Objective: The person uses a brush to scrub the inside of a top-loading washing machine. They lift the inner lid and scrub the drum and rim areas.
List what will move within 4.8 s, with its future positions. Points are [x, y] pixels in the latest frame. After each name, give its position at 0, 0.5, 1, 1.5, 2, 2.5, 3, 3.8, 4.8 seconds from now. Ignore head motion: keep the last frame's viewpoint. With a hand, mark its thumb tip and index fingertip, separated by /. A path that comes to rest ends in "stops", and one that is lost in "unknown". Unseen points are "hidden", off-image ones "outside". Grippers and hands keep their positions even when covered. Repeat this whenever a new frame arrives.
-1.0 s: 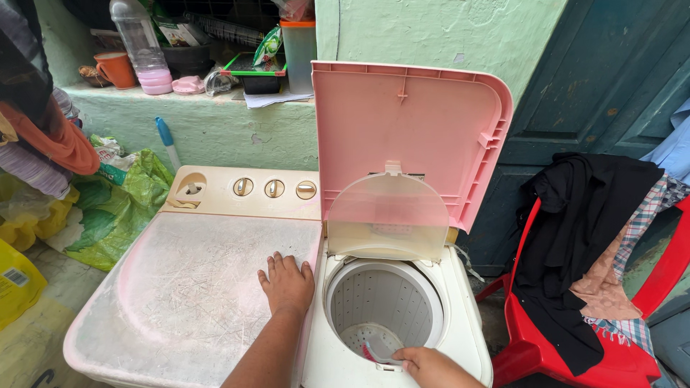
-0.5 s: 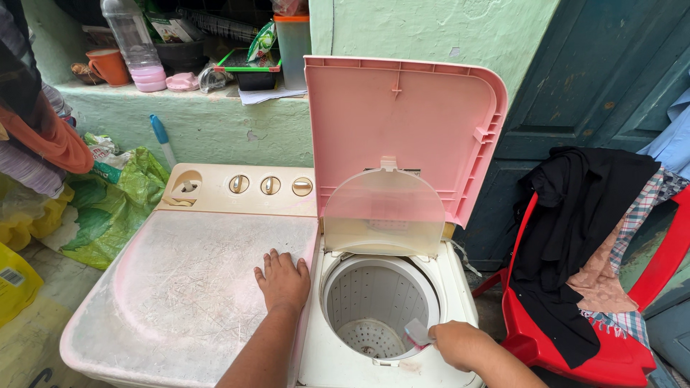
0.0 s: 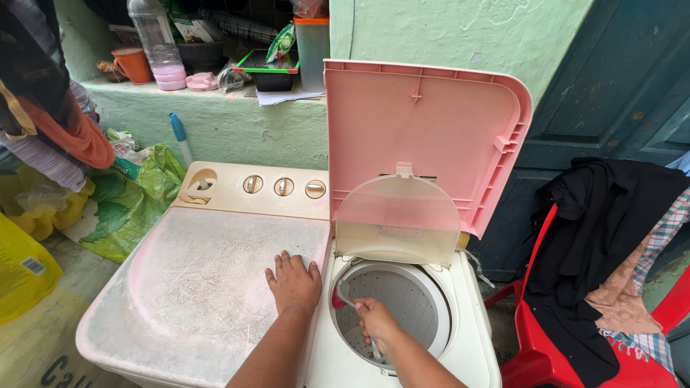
grey scrub brush with pink bristles: [353, 305] [402, 353] [424, 348] [383, 289] [378, 288] [368, 284] [396, 296] [351, 302] [412, 345]
left hand: [312, 264]/[298, 259] [313, 266]/[299, 258] [318, 267]/[302, 256] [320, 270]/[305, 253] [315, 237]/[289, 225] [314, 233]/[289, 226] [304, 228]/[281, 219] [316, 245]/[306, 232] [314, 244]/[305, 235]
right hand: [355, 306]/[351, 305] [419, 345]/[408, 347] [443, 341]/[433, 344] [386, 293]/[386, 289] [381, 295]/[379, 288] [373, 291]/[372, 287] [398, 297]/[392, 294] [362, 309]/[358, 300] [428, 345]/[411, 343]

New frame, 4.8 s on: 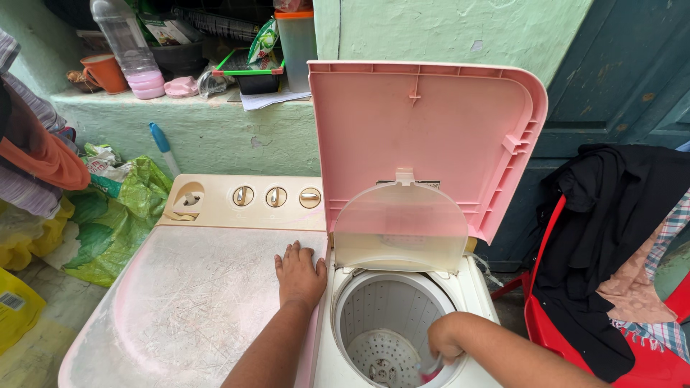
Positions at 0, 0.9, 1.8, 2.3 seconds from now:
grey scrub brush with pink bristles: [433, 363] [370, 303] [397, 300] [400, 301]
right hand: [451, 364]/[431, 361] [379, 308]/[374, 303] [393, 304]/[390, 302] [399, 307]/[394, 305]

